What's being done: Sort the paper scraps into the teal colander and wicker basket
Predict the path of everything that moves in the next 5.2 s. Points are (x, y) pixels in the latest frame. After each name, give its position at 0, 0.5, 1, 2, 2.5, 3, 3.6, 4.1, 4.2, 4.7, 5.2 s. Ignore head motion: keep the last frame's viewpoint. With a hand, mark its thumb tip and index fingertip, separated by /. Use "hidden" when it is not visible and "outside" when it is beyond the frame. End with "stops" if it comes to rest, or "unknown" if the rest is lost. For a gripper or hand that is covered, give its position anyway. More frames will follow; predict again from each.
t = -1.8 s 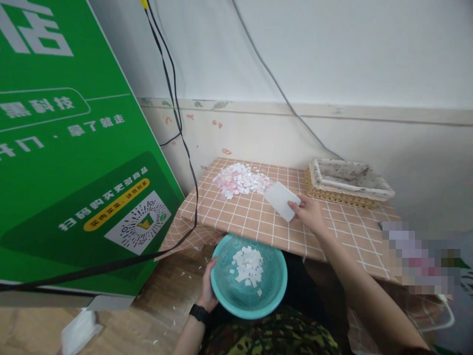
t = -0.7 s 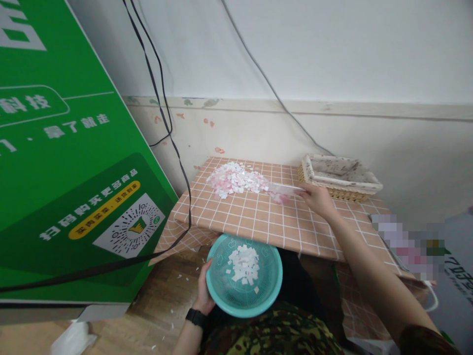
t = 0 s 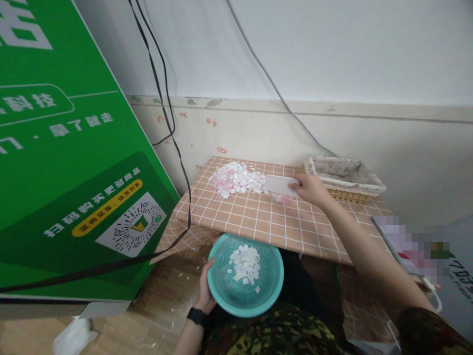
white plastic scraper card: (280, 185) (277, 192) (272, 187) (260, 199) (256, 186) (256, 184) (263, 189) (256, 192) (256, 188) (262, 190) (260, 192)
left hand: (216, 262)/(220, 260) (216, 262)/(219, 260) (214, 262)/(219, 259) (211, 261)/(216, 260) (204, 258)/(210, 256) stops
right hand: (293, 184)/(291, 183) (287, 190)/(286, 191) (280, 188)/(278, 186) (271, 202)/(266, 197) (266, 186)/(262, 182) (267, 183)/(263, 181) (272, 187)/(270, 186) (267, 189)/(264, 189) (267, 188)/(264, 186) (272, 188)/(269, 185) (270, 189)/(267, 188)

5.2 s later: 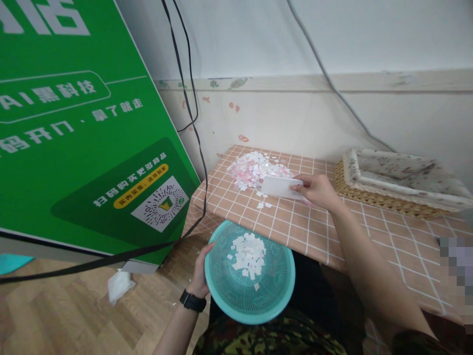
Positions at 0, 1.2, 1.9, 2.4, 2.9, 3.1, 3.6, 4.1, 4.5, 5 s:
white plastic scraper card: (282, 187) (284, 203) (265, 221) (272, 204) (283, 179) (279, 184) (280, 184) (286, 187) (286, 187) (282, 189)
teal colander: (250, 270) (252, 270) (245, 267) (244, 267) (246, 269) (253, 276) (260, 271) stops
left hand: (215, 245)/(223, 245) (217, 247)/(223, 249) (210, 240)/(219, 241) (210, 241)/(219, 240) (213, 244)/(221, 245) (220, 248)/(228, 250) (228, 251)/(235, 252) stops
right hand: (294, 186)/(291, 184) (298, 204)/(294, 201) (277, 221)/(275, 219) (282, 204)/(280, 196) (292, 181)/(292, 174) (288, 183)/(287, 178) (290, 184)/(288, 178) (296, 185)/(294, 180) (296, 185)/(294, 181) (293, 187)/(290, 182)

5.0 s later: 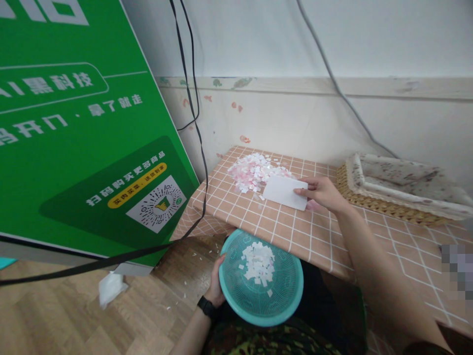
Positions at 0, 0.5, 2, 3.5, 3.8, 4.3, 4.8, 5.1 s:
white plastic scraper card: (285, 192) (285, 193) (280, 197) (261, 222) (281, 189) (274, 195) (241, 210) (266, 204)
teal colander: (261, 276) (261, 276) (241, 268) (243, 266) (243, 268) (255, 282) stops
left hand: (227, 256)/(234, 257) (227, 256)/(234, 255) (207, 247)/(214, 246) (207, 245)/(215, 245) (207, 247)/(214, 247) (221, 254)/(228, 257) (225, 256)/(232, 257) (223, 257)/(230, 256)
right hand: (297, 191)/(293, 186) (297, 192)/(293, 186) (291, 195)/(287, 189) (274, 221)/(269, 217) (294, 192)/(290, 184) (286, 195)/(282, 192) (260, 227)/(248, 216) (283, 227)/(273, 212)

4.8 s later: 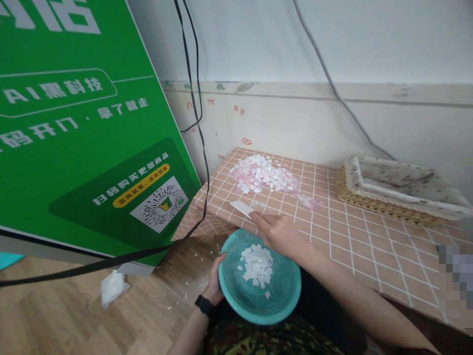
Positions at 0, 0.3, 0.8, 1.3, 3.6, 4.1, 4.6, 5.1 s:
white plastic scraper card: (243, 209) (268, 204) (329, 190) (317, 193) (302, 208) (290, 191) (286, 187) (289, 184)
teal colander: (259, 275) (257, 276) (258, 276) (265, 283) (252, 282) stops
left hand: (227, 255)/(234, 256) (226, 255)/(232, 255) (229, 257)/(236, 257) (233, 263)/(237, 256) unknown
right hand: (262, 226)/(250, 215) (284, 226)/(274, 212) (341, 199)/(339, 190) (332, 206)/(328, 196) (311, 219)/(309, 208) (297, 199)/(296, 190) (297, 192)/(295, 184) (300, 186)/(296, 180)

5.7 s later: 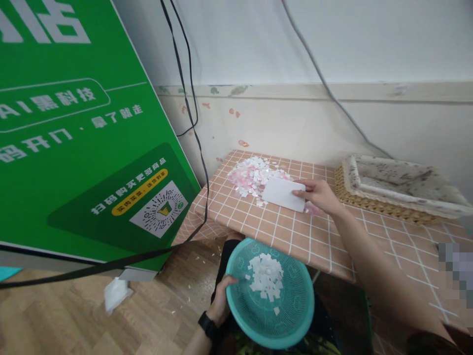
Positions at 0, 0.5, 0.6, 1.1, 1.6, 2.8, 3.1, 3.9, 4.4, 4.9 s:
teal colander: (269, 292) (268, 284) (267, 283) (265, 281) stops

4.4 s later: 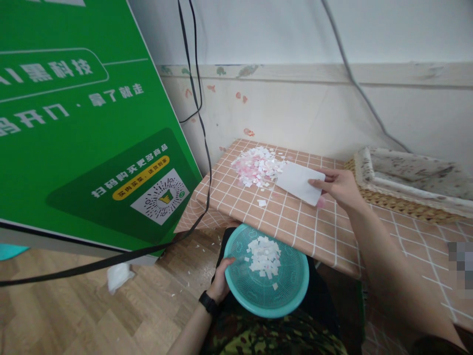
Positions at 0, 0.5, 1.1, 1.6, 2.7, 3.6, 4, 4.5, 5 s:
white plastic scraper card: (300, 183) (288, 186) (284, 191) (281, 194) (284, 193) (285, 196) (280, 197) (287, 195) (286, 198)
teal colander: (267, 269) (267, 269) (252, 266) stops
left hand: (234, 258)/(240, 256) (234, 258)/(240, 256) (220, 250)/(223, 252) stops
right hand: (308, 182)/(307, 172) (298, 184)/(296, 176) (295, 189)/(292, 181) (293, 192)/(289, 183) (293, 192)/(290, 183) (296, 194)/(292, 184) (292, 195)/(287, 186) (298, 194)/(294, 184) (296, 197)/(291, 189)

